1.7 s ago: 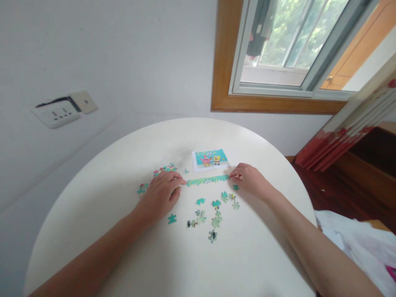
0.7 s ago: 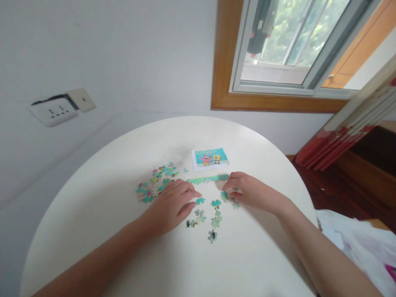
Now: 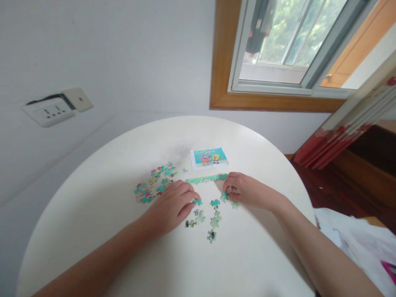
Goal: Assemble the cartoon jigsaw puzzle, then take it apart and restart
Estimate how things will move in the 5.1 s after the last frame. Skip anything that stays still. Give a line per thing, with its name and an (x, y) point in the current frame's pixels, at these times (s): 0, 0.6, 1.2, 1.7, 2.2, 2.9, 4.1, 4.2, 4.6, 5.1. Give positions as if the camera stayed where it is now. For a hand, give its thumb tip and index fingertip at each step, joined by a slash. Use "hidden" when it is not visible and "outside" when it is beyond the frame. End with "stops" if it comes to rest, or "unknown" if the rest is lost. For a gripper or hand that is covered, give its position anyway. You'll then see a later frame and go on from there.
teal puzzle piece: (215, 202) (215, 202) (215, 202) (215, 202) (215, 202) (214, 204) (243, 174) stops
teal puzzle piece: (235, 186) (235, 186) (238, 189) (235, 188) hidden hidden (242, 181) stops
teal puzzle piece: (225, 196) (236, 200) stops
right hand: (234, 195)/(226, 196) (245, 185)/(237, 184) (247, 188)/(240, 188) (244, 188)/(236, 186) (245, 188)/(237, 187) (221, 203)/(216, 204) (243, 171)/(237, 173) (235, 178)/(228, 180) (203, 208)/(201, 200) (204, 205)/(204, 205)

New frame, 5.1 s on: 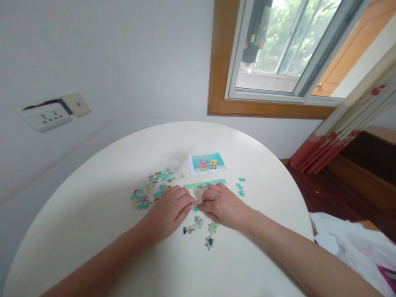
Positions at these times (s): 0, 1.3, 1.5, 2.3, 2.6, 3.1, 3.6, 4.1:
teal puzzle piece: (196, 209) (199, 207) (199, 208) (199, 202) (196, 204) (179, 191) (183, 191) (185, 193)
left hand: (192, 204)/(193, 209) (194, 210)/(196, 208) (195, 210)/(196, 211) (195, 206)/(194, 209) (192, 202)/(190, 207) (176, 191)/(175, 193) (179, 194)/(180, 193) (181, 194)/(183, 193)
right hand: (201, 211)/(202, 212) (209, 206)/(201, 205) (208, 206)/(202, 205) (202, 197)/(202, 202) (200, 198)/(199, 203) (231, 182)/(224, 177) (233, 184)/(228, 185) (233, 182)/(228, 182)

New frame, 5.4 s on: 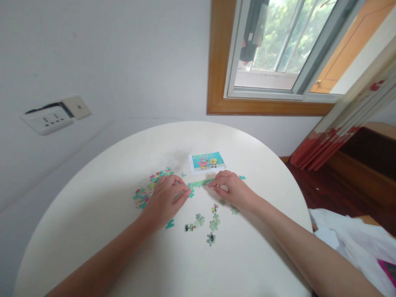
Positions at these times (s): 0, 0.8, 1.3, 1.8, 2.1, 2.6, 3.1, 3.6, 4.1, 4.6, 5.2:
teal puzzle piece: (239, 184) (239, 184) (239, 184) (239, 183) (240, 184) (236, 180) (230, 182) stops
left hand: (188, 191)/(187, 193) (188, 197)/(189, 199) (188, 199)/(187, 200) (185, 194)/(185, 196) (182, 190)/(184, 190) (182, 191)/(185, 189) (182, 191)/(186, 189) (182, 191)/(187, 189) (183, 192)/(187, 190) stops
right hand: (216, 187)/(208, 188) (243, 172)/(237, 171) (252, 180)/(247, 180) (245, 185)/(239, 184) (245, 185)/(239, 184) (237, 179)/(233, 179) (230, 179)/(230, 179) (230, 179)/(229, 178) (234, 177)/(230, 177) (232, 185)/(229, 182) (236, 181)/(229, 182)

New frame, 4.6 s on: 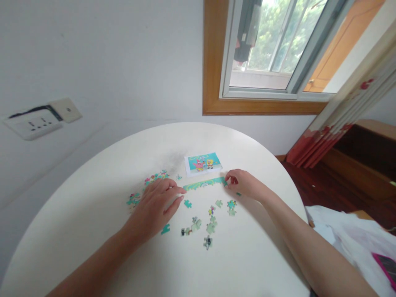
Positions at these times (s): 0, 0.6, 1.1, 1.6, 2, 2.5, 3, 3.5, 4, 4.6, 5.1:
teal puzzle piece: (231, 205) (231, 205) (231, 205) (231, 205) (231, 205) (231, 205) (231, 204) (232, 202) (229, 188) stops
right hand: (229, 186)/(225, 183) (232, 182)/(226, 183) (234, 180)/(227, 182) (249, 192)/(241, 191) (245, 177)/(241, 175) (245, 178)/(238, 178) (238, 204)/(231, 204) (235, 202)/(232, 203) (233, 187)/(230, 187) (232, 185)/(229, 185) (237, 190)/(230, 190)

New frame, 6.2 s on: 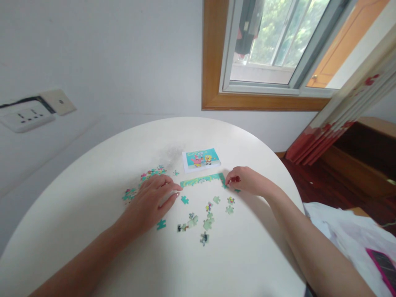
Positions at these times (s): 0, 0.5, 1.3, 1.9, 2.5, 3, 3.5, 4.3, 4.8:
teal puzzle piece: (185, 200) (185, 200) (185, 200) (185, 200) (185, 200) (185, 200) (185, 200) (187, 212) (187, 213)
teal H-shaped puzzle piece: (161, 224) (161, 224) (161, 224) (161, 224) (164, 223) (171, 208) (168, 215) hidden hidden
teal puzzle piece: (238, 191) (238, 191) (238, 191) (238, 191) (238, 191) (238, 191) (237, 192) (208, 196) (205, 199)
left hand: (175, 194)/(180, 191) (175, 194)/(180, 191) (171, 190)/(176, 189) (165, 196)/(166, 197) (156, 225)/(161, 219) (162, 205)/(171, 206) (162, 208)/(169, 213) (175, 213)/(190, 212) (175, 206)/(185, 206)
right hand: (235, 184)/(227, 187) (234, 185)/(226, 187) (235, 183)/(227, 186) (223, 184)/(213, 186) (228, 175)/(220, 176) (243, 178)/(237, 179) (247, 191)/(239, 193) (216, 194)/(207, 195) (210, 200)/(205, 200)

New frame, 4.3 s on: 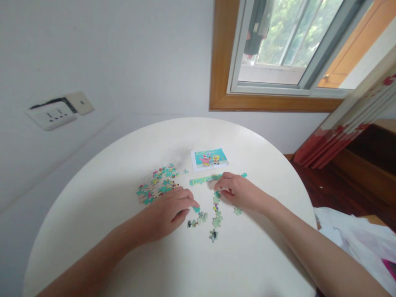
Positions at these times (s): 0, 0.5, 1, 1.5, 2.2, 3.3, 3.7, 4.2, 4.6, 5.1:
teal puzzle piece: (197, 209) (196, 210) (196, 210) (196, 210) (196, 210) (196, 210) (196, 210) (196, 210) (196, 208) (194, 197)
teal puzzle piece: (217, 194) (214, 197) (210, 196) (197, 195) (192, 188) stops
left hand: (186, 208)/(199, 209) (186, 202)/(195, 202) (186, 201)/(196, 200) (183, 192)/(188, 187) (182, 189)/(192, 184) (178, 190)/(189, 190) (174, 184)/(183, 179) (175, 184)/(182, 181) (177, 186)/(185, 185) (179, 189)/(188, 186)
right hand: (224, 192)/(215, 193) (219, 198)/(213, 197) (217, 196)/(213, 196) (203, 197)/(201, 195) (197, 190)/(197, 190) (203, 189)/(196, 188) (248, 168)/(243, 168) (241, 176)/(235, 176) (200, 215)/(195, 207) (197, 202)/(195, 196)

